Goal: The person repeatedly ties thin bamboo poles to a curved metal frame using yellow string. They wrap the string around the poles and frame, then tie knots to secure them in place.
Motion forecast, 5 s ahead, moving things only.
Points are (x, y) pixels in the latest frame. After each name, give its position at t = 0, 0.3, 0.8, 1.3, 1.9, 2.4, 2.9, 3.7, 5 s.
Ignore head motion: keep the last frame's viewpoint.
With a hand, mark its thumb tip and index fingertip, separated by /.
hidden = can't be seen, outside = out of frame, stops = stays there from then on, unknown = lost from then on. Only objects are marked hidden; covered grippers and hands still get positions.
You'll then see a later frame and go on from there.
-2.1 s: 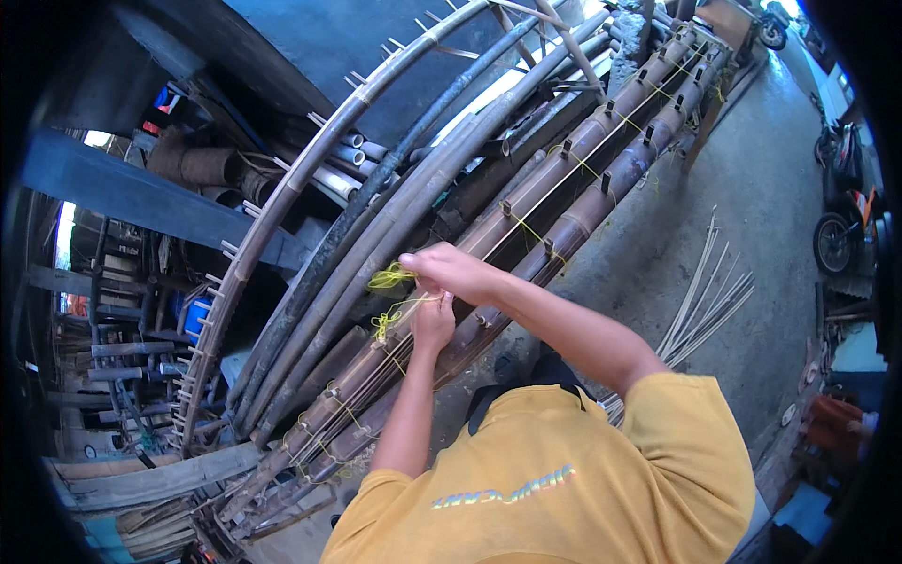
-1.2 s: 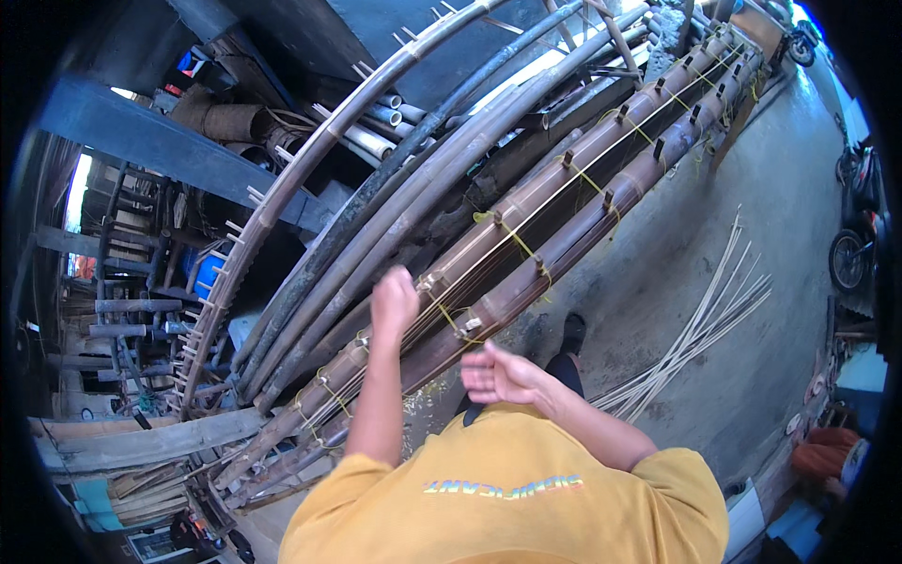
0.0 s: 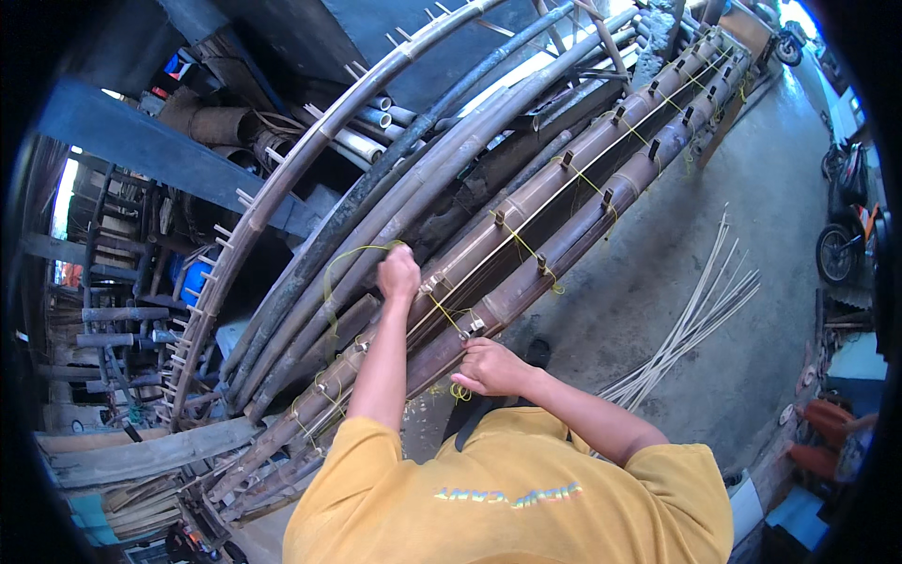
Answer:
yellow string: (437, 303) (403, 273) (442, 317) (442, 317) (442, 317) (442, 317) (442, 317) (442, 317) hidden
yellow string: hidden (386, 365) (425, 367) (354, 423) (380, 362) (374, 374) (374, 374) (374, 374) hidden
yellow string: hidden hidden (315, 406) (315, 406) (323, 388) (330, 375) (327, 415) (321, 352) hidden
left hand: (405, 247)/(405, 253) (283, 239)/(290, 239) (400, 359)/(390, 346) (380, 355)/(384, 351) (362, 294)/(363, 292) (349, 394)/(347, 384) (344, 387)/(351, 385) (241, 374)/(246, 371) (314, 359)/(310, 355)
right hand: (456, 382)/(472, 377) (454, 393)/(455, 378) (411, 361)/(397, 368) (345, 415)/(365, 413) (400, 434)/(398, 423) (274, 411)/(288, 412) (357, 454)/(376, 451) (372, 450)/(363, 457) (375, 462)/(367, 445)

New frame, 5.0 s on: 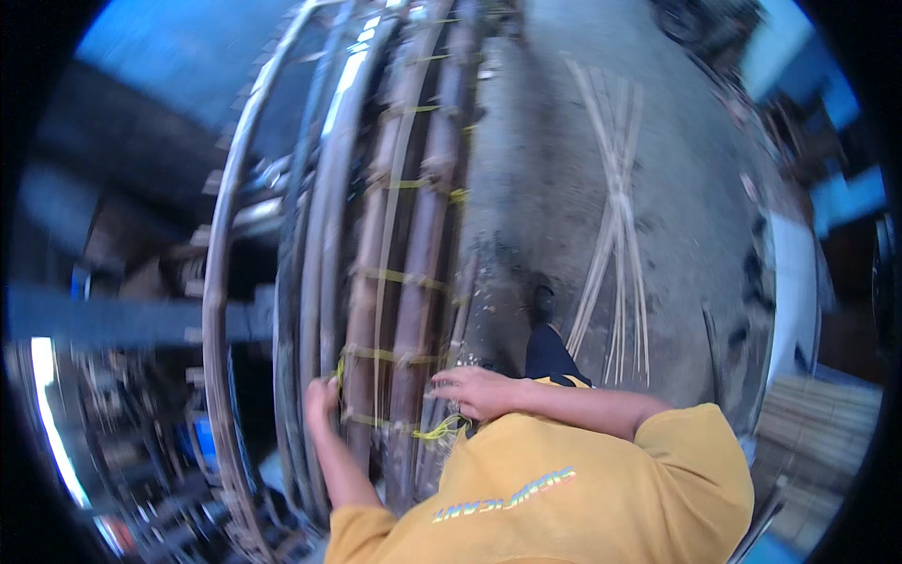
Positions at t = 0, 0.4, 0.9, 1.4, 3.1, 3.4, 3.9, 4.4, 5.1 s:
thin bamboo strip: hidden hidden (591, 230) (608, 162) (418, 55) (431, 41) (439, 69) (450, 86) (443, 98)
left hand: (336, 378)/(331, 383) (520, 196)/(515, 191) (616, 250)/(611, 242) (619, 257)/(610, 255) outside outside outside outside outside
right hand: (458, 404)/(437, 393) (572, 242)/(568, 241) (625, 218)/(625, 222) (653, 184)/(656, 187) (552, 13)/(549, 18) outside outside outside outside

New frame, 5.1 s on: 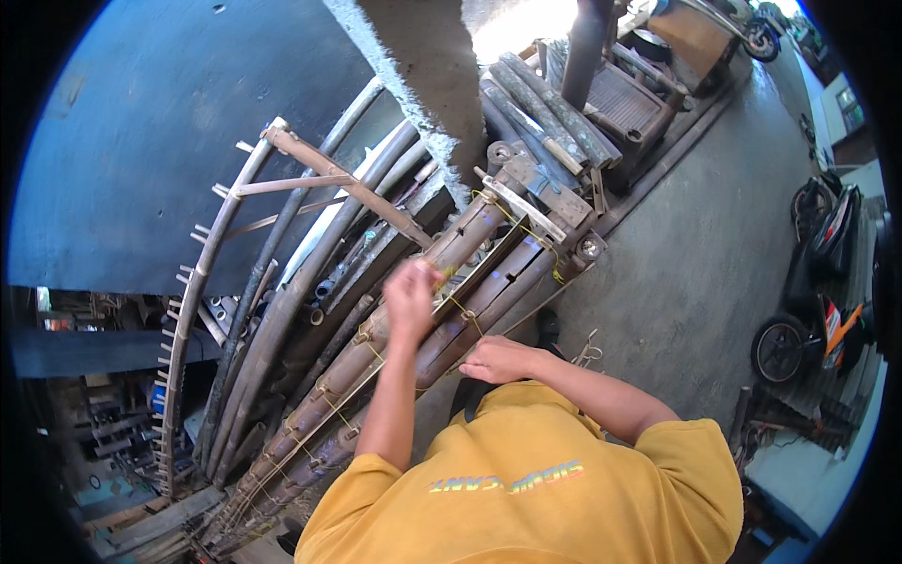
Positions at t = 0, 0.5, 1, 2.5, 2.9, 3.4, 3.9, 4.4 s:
yellow string: (517, 226) (533, 242) (498, 246) (574, 276) (504, 224) stops
yellow string: (405, 382) (405, 382) (405, 382) (405, 382) (405, 382) (298, 361) (399, 349) (422, 317)
left hand: (422, 265)/(433, 269) (505, 246)/(492, 230) (505, 245)/(492, 235) (465, 181)/(464, 189) (385, 242)/(373, 231) (383, 356)/(375, 349) (382, 355)/(389, 356) (331, 324)/(329, 315)
right hand: (468, 371)/(485, 371) (552, 266)/(544, 267) (451, 293)/(447, 279) (671, 363)/(657, 378) (549, 349)/(525, 359) (323, 379)/(331, 385) (418, 425)/(437, 421) (390, 463)/(388, 455)

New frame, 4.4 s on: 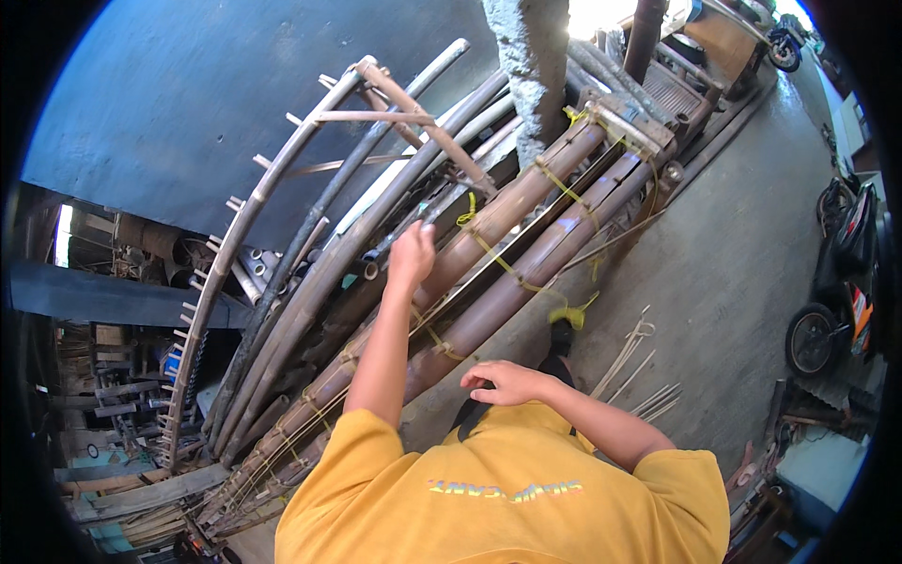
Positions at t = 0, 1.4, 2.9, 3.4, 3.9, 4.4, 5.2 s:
yellow string: (428, 330) (436, 338) (366, 380) stops
yellow string: hidden (386, 379) (386, 379) (355, 363) (340, 401) (321, 419) (321, 419)
yellow string: hidden hidden hidden hidden hidden (307, 437) (291, 448)
left hand: (426, 225)/(420, 222) (371, 278)/(371, 274) (307, 359)/(306, 351) (326, 403)/(333, 396) (287, 364)/(300, 361) (284, 414)/(286, 407) (287, 435)/(293, 428)
right hand: (475, 394)/(471, 387) (534, 380)/(507, 385) (360, 458)/(359, 456) (291, 388)/(310, 385) (376, 453)/(383, 465) (335, 458)/(324, 463) (312, 489)/(326, 490)

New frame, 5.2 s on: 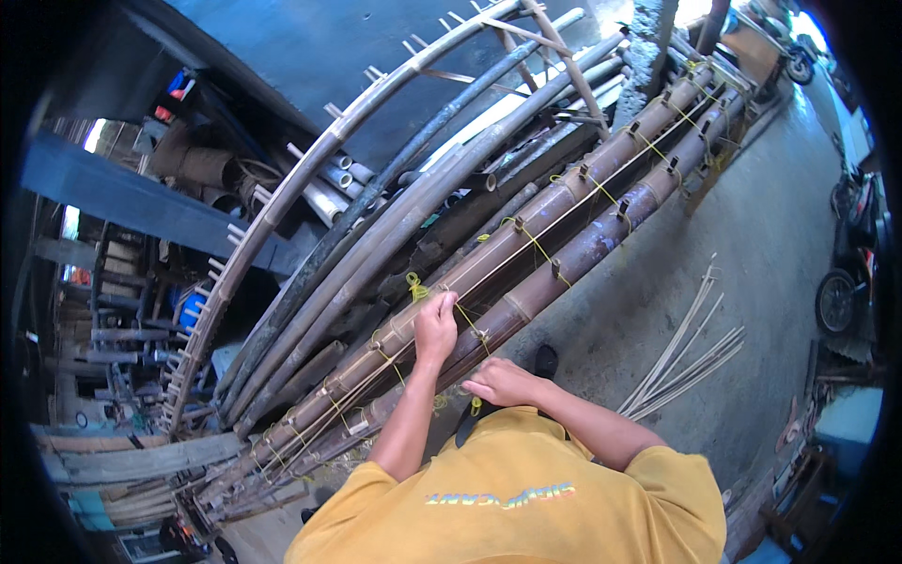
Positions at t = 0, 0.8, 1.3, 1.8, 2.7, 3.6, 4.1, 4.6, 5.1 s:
yellow string: hidden (420, 348) (423, 352) (299, 441) (404, 364) (397, 368) stops
yellow string: hidden (355, 409) hidden hidden hidden (331, 398) (338, 404) (346, 411) (346, 411)
left hand: (449, 296)/(454, 291) (315, 437)/(311, 437) (363, 384)/(358, 369) (398, 356)/(396, 350) (376, 293)/(378, 293) (351, 393)/(355, 385) (314, 366)/(325, 365) (288, 390)/(287, 380) (317, 429)/(313, 422)
right hand: (470, 388)/(486, 391) (550, 357)/(533, 354) (442, 383)/(427, 386) (286, 438)/(294, 429) (430, 400)/(425, 404) (314, 380)/(334, 373) (363, 460)/(380, 461) (372, 477)/(376, 468) (348, 447)/(339, 449)

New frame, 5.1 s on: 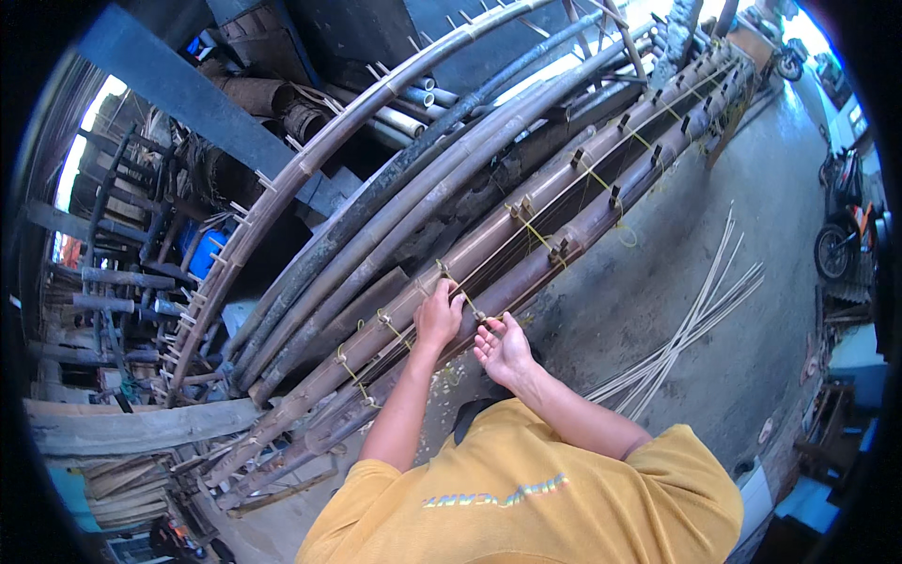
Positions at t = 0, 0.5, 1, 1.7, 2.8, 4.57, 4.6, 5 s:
yellow string: (469, 303) (406, 296) (460, 290) (466, 289) (466, 289) hidden hidden hidden
yellow string: (396, 333) hidden hidden (433, 326) (416, 327) hidden hidden hidden
left hand: (463, 294)/(452, 288) (451, 284)/(449, 281) (427, 233)/(439, 238) (415, 345)/(406, 338) (372, 281)/(372, 282) (475, 294)/(478, 288) (515, 300)/(519, 297) (618, 414)/(619, 402)
right hand: (505, 313)/(489, 321) (412, 260)/(437, 250) (472, 357)/(487, 362) (424, 341)/(413, 347) (589, 376)/(567, 370) (540, 400)/(535, 405) (555, 391)/(548, 396) (643, 370)/(637, 373)

